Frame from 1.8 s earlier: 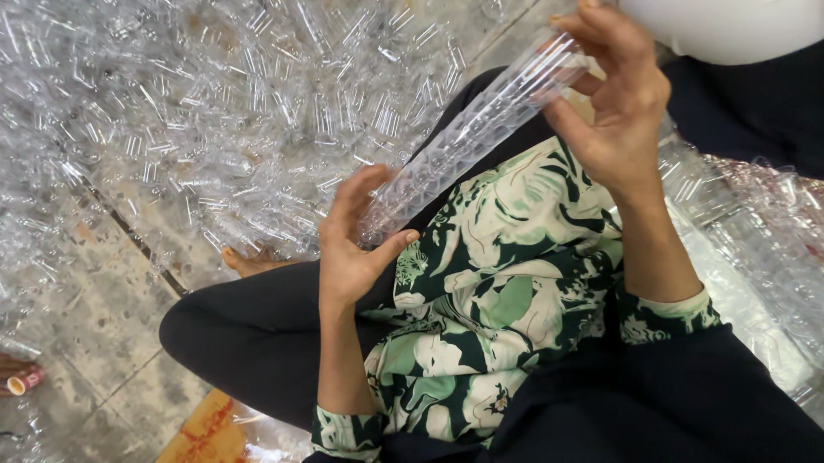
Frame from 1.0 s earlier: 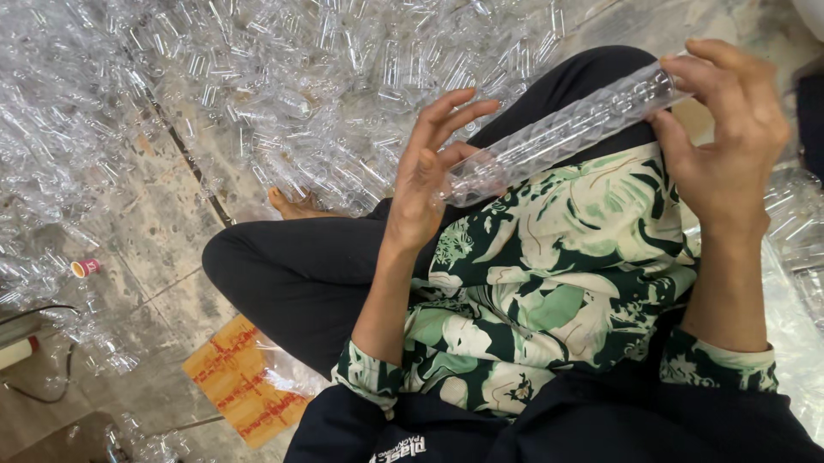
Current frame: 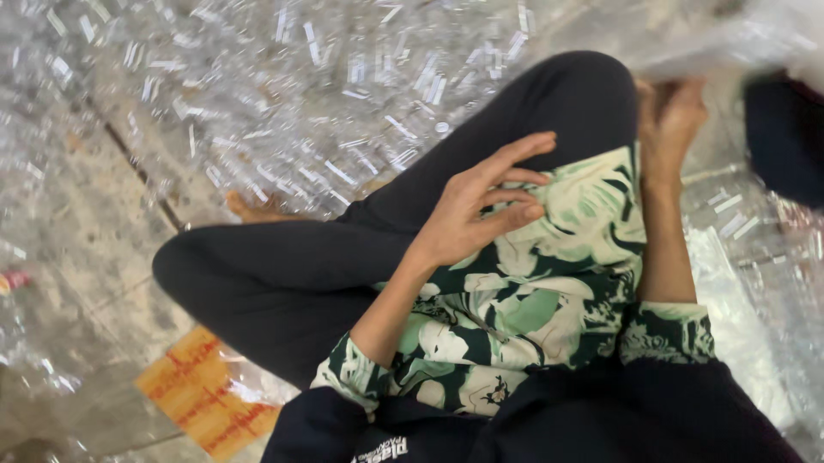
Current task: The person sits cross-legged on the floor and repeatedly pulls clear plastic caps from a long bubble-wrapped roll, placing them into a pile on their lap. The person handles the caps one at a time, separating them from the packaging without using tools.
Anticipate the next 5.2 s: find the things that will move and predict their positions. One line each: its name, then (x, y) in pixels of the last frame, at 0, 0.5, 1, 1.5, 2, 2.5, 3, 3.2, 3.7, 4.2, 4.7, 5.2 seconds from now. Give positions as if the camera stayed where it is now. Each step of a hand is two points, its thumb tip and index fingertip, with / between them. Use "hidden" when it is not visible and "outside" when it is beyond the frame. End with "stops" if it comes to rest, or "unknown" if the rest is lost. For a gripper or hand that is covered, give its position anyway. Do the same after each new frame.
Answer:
long stack of clear plastic cups: (721, 45) (688, 42) stops
long stack of clear plastic cups: hidden hidden hidden hidden (366, 121) (374, 134) (385, 145) (372, 141) (329, 138) (324, 146) (327, 149) (340, 175)
left hand: (540, 212)/(545, 138) (468, 192)/(472, 161) (407, 172)/(405, 151) (385, 162)/(375, 138) (365, 168)/(351, 136) (358, 161)/(355, 154) (367, 149)/(366, 160) (360, 147)/(352, 148) (344, 145)/(346, 135) (332, 144)/(329, 147) (346, 149)/(333, 126) (342, 155)/(339, 148)
right hand: (645, 84)/(673, 62) (705, 77)/(746, 53) unknown

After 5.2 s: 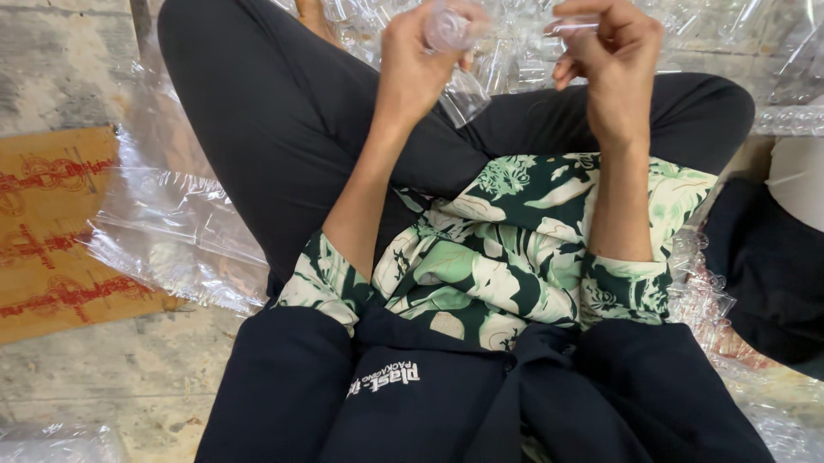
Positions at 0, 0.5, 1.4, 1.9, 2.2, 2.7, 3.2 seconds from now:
long stack of clear plastic cups: (453, 51) (475, 69) (451, 46) (440, 46) (477, 55) (480, 58) hidden
left hand: (473, 32)/(480, 22) (485, 43)/(482, 42) (454, 46)/(444, 37) (449, 37)/(447, 35) (452, 59)/(442, 44) (444, 66)/(439, 55) (447, 37)/(453, 45)
right hand: (570, 28)/(562, 17) (538, 42)/(531, 42) (536, 69)/(530, 20) (579, 56)/(594, 11) (562, 58)/(598, 16) (521, 68)/(544, 41) (496, 90)/(494, 49)

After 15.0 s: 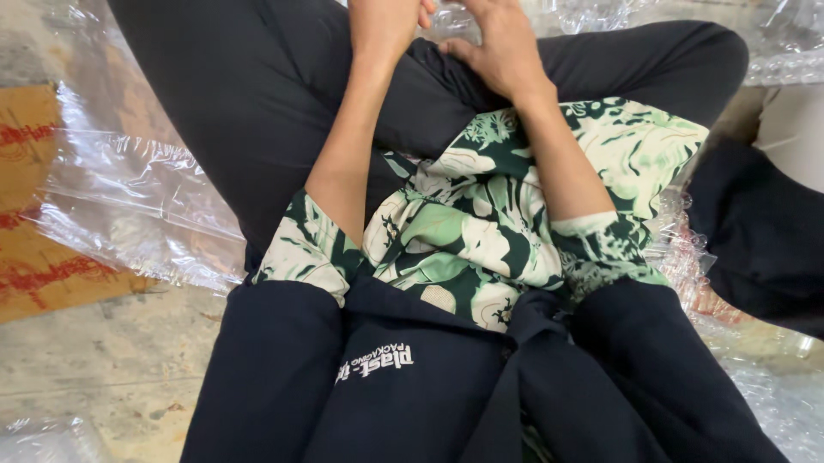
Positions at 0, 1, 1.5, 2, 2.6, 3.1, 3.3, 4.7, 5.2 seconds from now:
long stack of clear plastic cups: hidden outside (567, 127) (655, 210) (679, 218) (751, 215) outside outside (767, 153)
right hand: (455, 42)/outside (585, 91)/(654, 49) (622, 120)/(679, 75) (704, 151)/(758, 97) (682, 176)/(691, 149) (636, 206)/(663, 180) (660, 187)/(692, 163) (681, 176)/(717, 147) (654, 137)/(679, 139)

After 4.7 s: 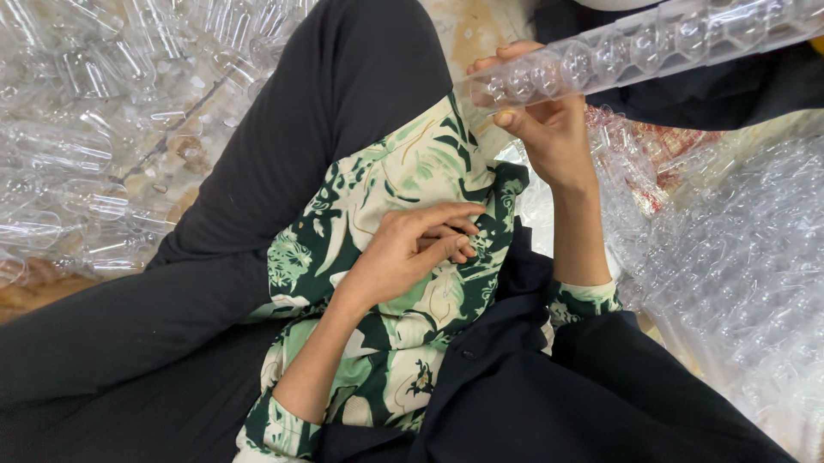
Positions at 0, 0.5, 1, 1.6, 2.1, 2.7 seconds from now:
long stack of clear plastic cups: (650, 49) outside outside (495, 57) stops
left hand: (462, 238)/(481, 208) (465, 227)/(487, 197) (354, 163)/(352, 136) (76, 128)/outside (138, 24)/outside outside
right hand: (494, 112)/(508, 51) (490, 29)/(516, 8) (491, 22)/(497, 16) (168, 189)/(185, 175) (173, 173)/(166, 150) (169, 179)/(158, 173)

